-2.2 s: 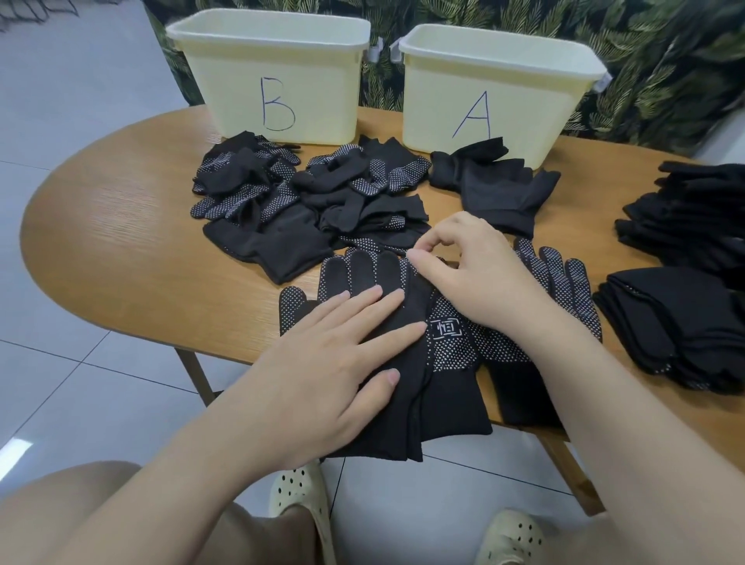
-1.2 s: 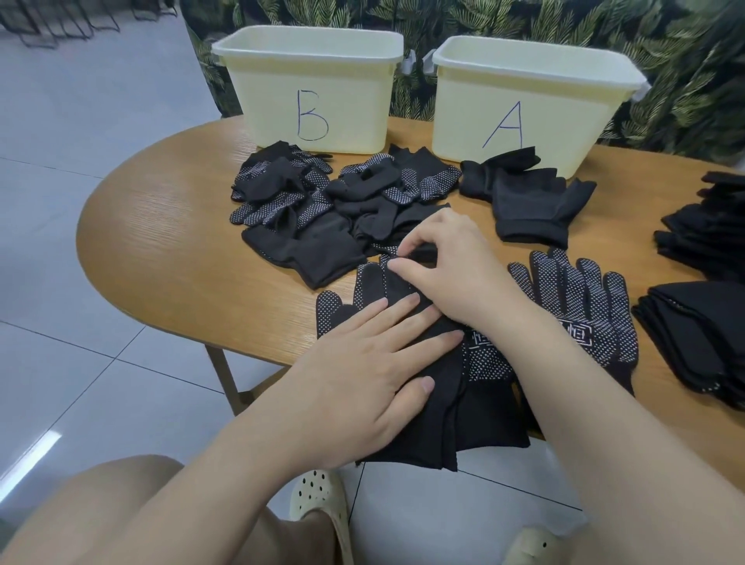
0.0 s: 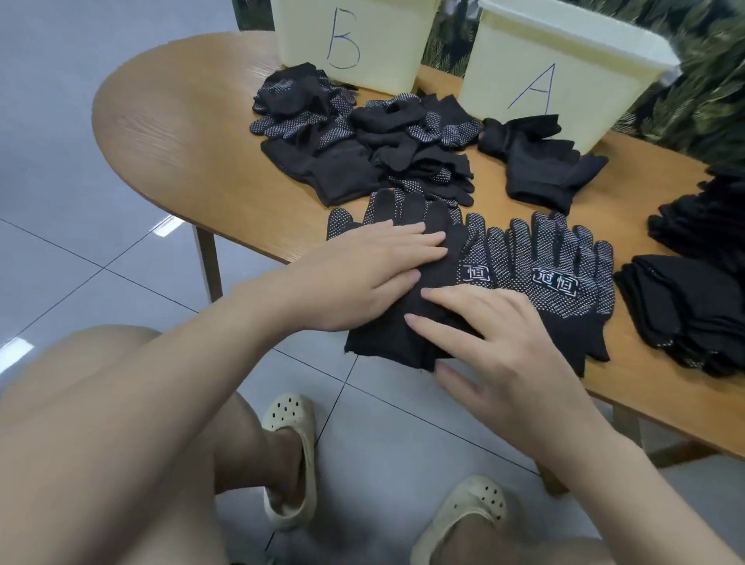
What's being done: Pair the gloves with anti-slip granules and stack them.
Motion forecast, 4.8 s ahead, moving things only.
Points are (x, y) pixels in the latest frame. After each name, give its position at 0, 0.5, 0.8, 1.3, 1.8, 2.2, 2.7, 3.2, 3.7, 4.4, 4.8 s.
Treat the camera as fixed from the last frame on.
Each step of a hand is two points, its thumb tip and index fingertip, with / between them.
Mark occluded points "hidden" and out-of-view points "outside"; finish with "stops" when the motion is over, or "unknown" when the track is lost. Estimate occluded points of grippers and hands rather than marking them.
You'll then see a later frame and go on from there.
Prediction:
pair of black dotted gloves: (407, 291) (410, 278) (431, 243) (428, 220) (418, 234) (412, 234) (412, 235) (433, 239) (439, 238) (433, 227) (478, 189)
left hand: (414, 266)/(442, 244) (415, 249)/(443, 241) (407, 210)/(422, 226) (411, 186)/(394, 228) (403, 212)/(388, 190) (394, 214)/(384, 195) (382, 224)/(393, 205) (437, 276)/(408, 252) (428, 268)/(423, 250) (399, 228)/(402, 222) (437, 188)/(450, 171)
right hand: (437, 354)/(415, 316) (430, 300)/(428, 303) (462, 236)/(453, 258) (448, 199)/(448, 230) (436, 204)/(464, 238) (440, 205)/(450, 216) (433, 264)/(422, 244) (450, 289)/(443, 259) (451, 264)/(442, 255) (462, 247)/(455, 238) (519, 190)/(511, 180)

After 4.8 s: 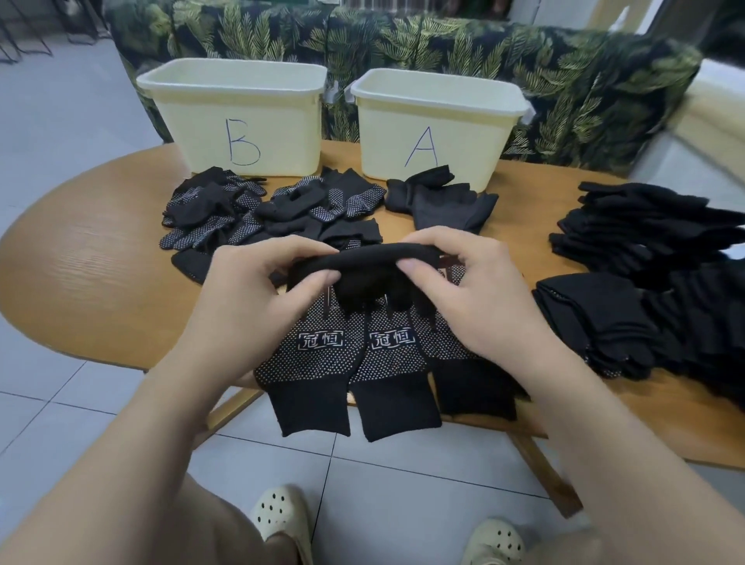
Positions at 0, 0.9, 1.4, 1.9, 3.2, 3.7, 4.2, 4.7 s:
pair of black dotted gloves: (367, 268) (638, 212) (639, 208) (636, 228) (571, 291) (561, 292) (551, 294) (559, 298)
left hand: (330, 275)/(336, 258) (698, 197)/(664, 208) (720, 177)/(702, 161) (672, 193)/(687, 208) (578, 273)/(564, 273) (575, 273)/(556, 272) (583, 276)/(577, 255) (581, 311)/(593, 270)
right hand: (403, 261)/(393, 254) outside/(739, 178) outside/(743, 201) (707, 223)/(684, 245) (648, 275)/(665, 261) (637, 282)/(639, 250) (607, 298)/(614, 260) (616, 304)/(607, 283)

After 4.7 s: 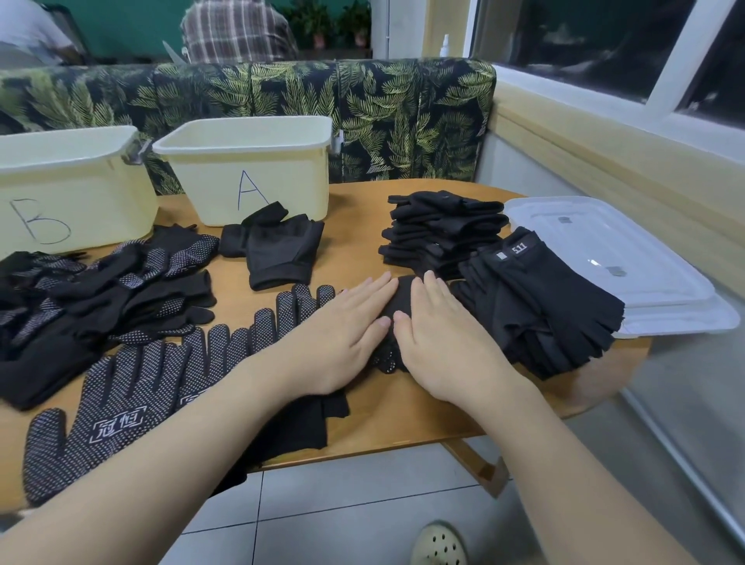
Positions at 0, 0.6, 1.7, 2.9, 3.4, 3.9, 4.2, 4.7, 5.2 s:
black glove with white grip dots: (47, 367) (47, 367) (25, 337) (35, 358) (108, 303) (134, 317) (137, 318) (150, 310) (152, 347)
left hand: (384, 318)/(393, 276) (102, 379)/(130, 331) outside outside outside outside (13, 333)/(44, 318) (59, 345)/(104, 328) (10, 324)/(54, 310)
right hand: (401, 306)/(415, 283) (270, 337)/(272, 317) (53, 367)/(55, 337) outside (58, 246)/(47, 248) (71, 260)/(76, 258) (75, 268)/(79, 271) (81, 263)/(88, 262) (80, 299)/(62, 292)

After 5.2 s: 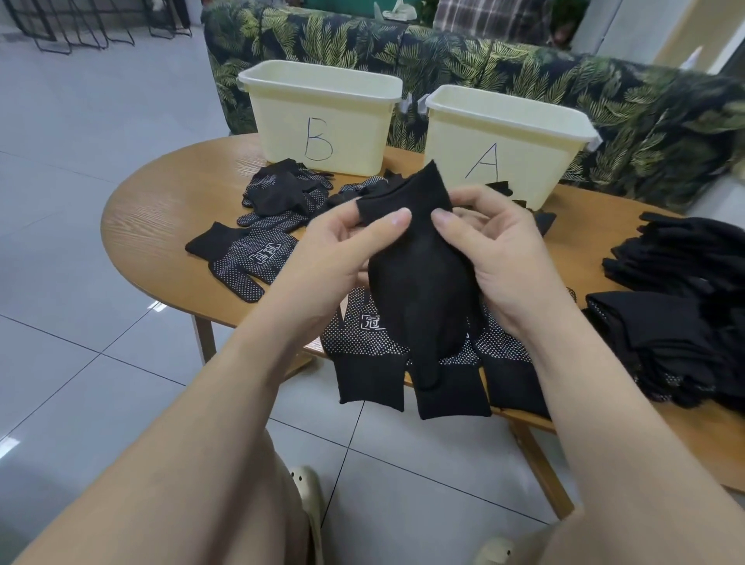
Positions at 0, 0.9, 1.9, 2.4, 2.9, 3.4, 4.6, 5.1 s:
black glove with white grip dots: (419, 274) (390, 309) (391, 263) (390, 250) (489, 250) (471, 266) (403, 321) (359, 329)
left hand: (403, 219)/(407, 219) (349, 276)/(361, 278) (373, 232)/(381, 222) (362, 222)/(377, 202) (410, 247)/(409, 222) (416, 268)/(422, 261) (327, 330)/(336, 309) (326, 379)/(312, 378)
right hand: (435, 217)/(431, 207) (423, 298)/(400, 275) (442, 232)/(438, 229) (396, 313)/(398, 230) (497, 206)/(480, 192) (482, 218)/(463, 209) (434, 279)/(435, 270) (373, 262)/(371, 247)

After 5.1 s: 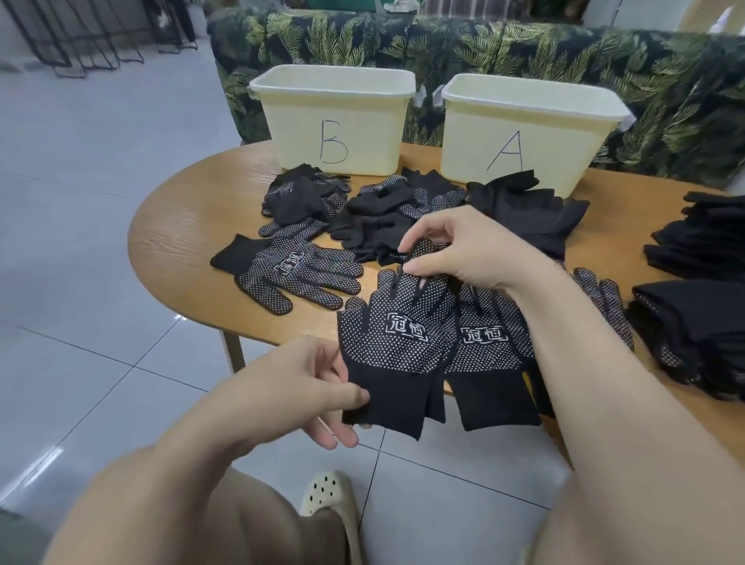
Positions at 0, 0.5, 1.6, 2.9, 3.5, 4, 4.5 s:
black glove with white grip dots: (399, 344) (375, 356) (375, 356) (375, 356) hidden hidden (416, 338)
black glove with white grip dots: (285, 268) (286, 267) (361, 239) (398, 316) (390, 349) (383, 366) (420, 318)
left hand: (362, 391)/(347, 391) (231, 230)/(213, 242) (313, 162)/(321, 135) (364, 354)/(342, 388) (368, 402)/(346, 436) (362, 395)/(335, 428) (382, 301)/(391, 335)
right hand: (402, 266)/(399, 251) (382, 257)/(377, 240) (364, 271)/(358, 264) (406, 270)/(402, 245) (385, 300)/(379, 279) (378, 343)/(379, 296) (439, 340)/(421, 305)

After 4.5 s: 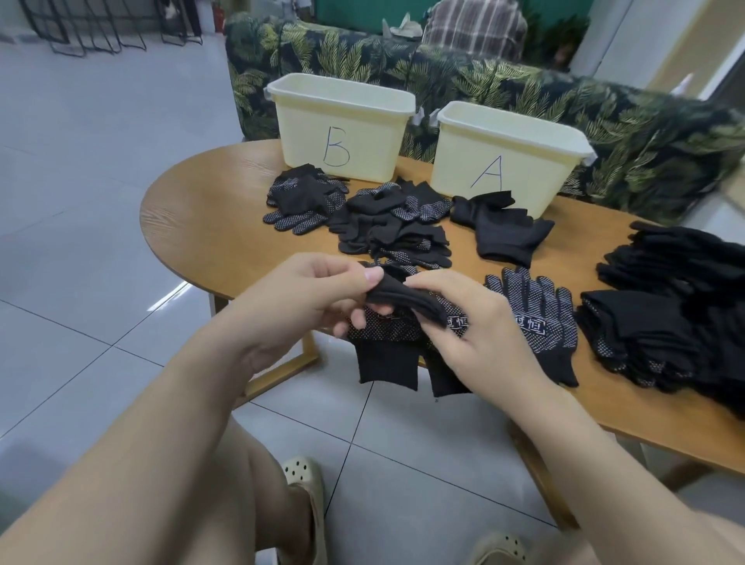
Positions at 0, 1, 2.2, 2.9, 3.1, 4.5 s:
black glove with white grip dots: (402, 303) (445, 285) hidden hidden hidden hidden
black glove with white grip dots: (405, 294) (495, 295) (494, 309) (466, 308) (459, 311) (475, 327)
left hand: (376, 274)/(381, 305) (467, 307)/(469, 306) (506, 334)/(499, 286) (428, 291)/(437, 260) (424, 282)/(439, 266) (481, 299)/(466, 299)
right hand: (419, 315)/(406, 284) (511, 239)/(501, 233) (497, 261)/(491, 255) (486, 312)/(477, 298) (483, 328)/(474, 316) (512, 349)/(500, 331)

